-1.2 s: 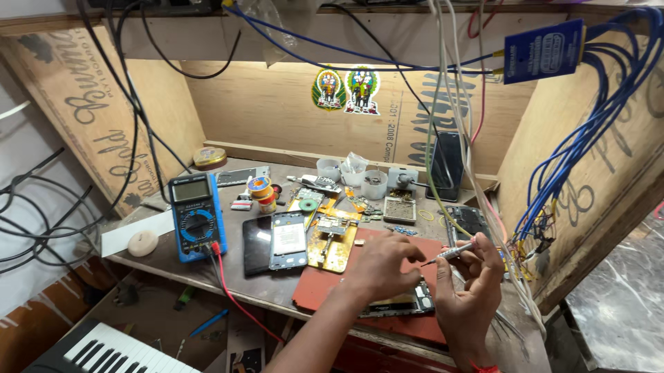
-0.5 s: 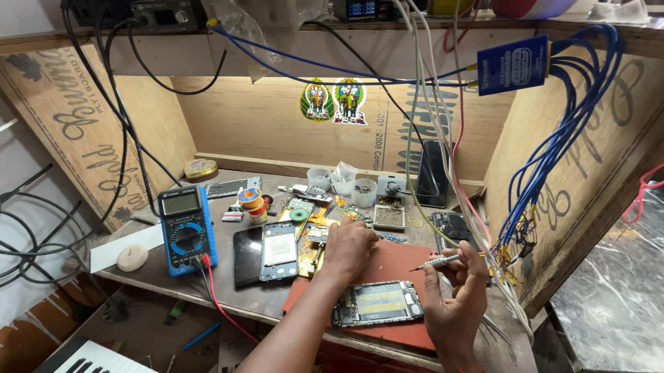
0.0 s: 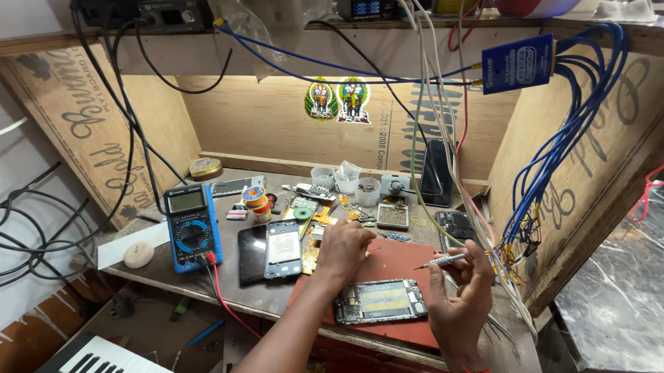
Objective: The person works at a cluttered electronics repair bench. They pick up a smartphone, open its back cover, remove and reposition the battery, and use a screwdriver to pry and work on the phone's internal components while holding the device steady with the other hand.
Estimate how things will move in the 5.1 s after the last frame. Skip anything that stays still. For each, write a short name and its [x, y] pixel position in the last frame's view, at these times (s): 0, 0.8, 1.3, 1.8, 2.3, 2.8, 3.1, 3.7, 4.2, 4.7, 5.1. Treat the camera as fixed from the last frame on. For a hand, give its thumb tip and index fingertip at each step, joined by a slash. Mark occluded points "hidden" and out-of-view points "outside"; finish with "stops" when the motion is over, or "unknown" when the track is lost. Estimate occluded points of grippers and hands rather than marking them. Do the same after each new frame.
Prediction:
silver precision screwdriver: [444, 260] [451, 265] stops
left hand: [368, 241]/[373, 240] [381, 287]/[363, 278] [394, 314]/[376, 285] stops
right hand: [434, 268]/[471, 243] [445, 266]/[470, 245] [450, 265]/[477, 241] [447, 266]/[468, 239] [445, 268]/[467, 240] [446, 268]/[471, 239] [441, 270]/[466, 242] [447, 273]/[470, 241] [442, 272]/[469, 240] [446, 270]/[471, 238] [450, 273]/[472, 237]

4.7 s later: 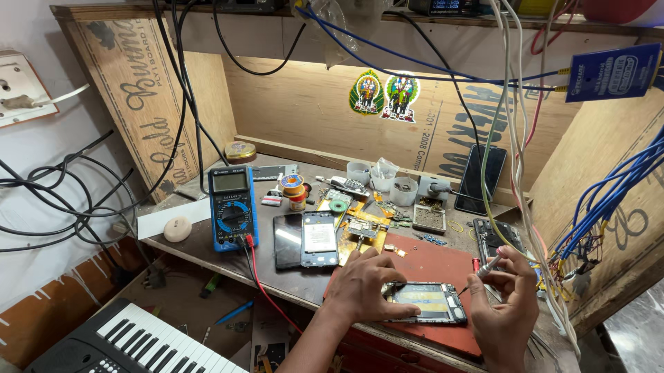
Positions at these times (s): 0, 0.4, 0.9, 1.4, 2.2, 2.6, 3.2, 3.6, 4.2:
left hand: [414, 314]/[398, 286] [414, 316]/[397, 286] [414, 315]/[397, 286] [415, 315]/[398, 285] [414, 315]/[398, 286] [414, 314]/[397, 287] [414, 316]/[397, 287] [415, 314]/[397, 285] [443, 304]/[435, 278]
right hand: [473, 279]/[504, 249] [477, 282]/[506, 248] [474, 279]/[508, 251] [477, 280]/[511, 247] [476, 279]/[511, 250] [477, 280]/[511, 249] [476, 279]/[509, 244] [481, 279]/[522, 246] [475, 279]/[526, 250]

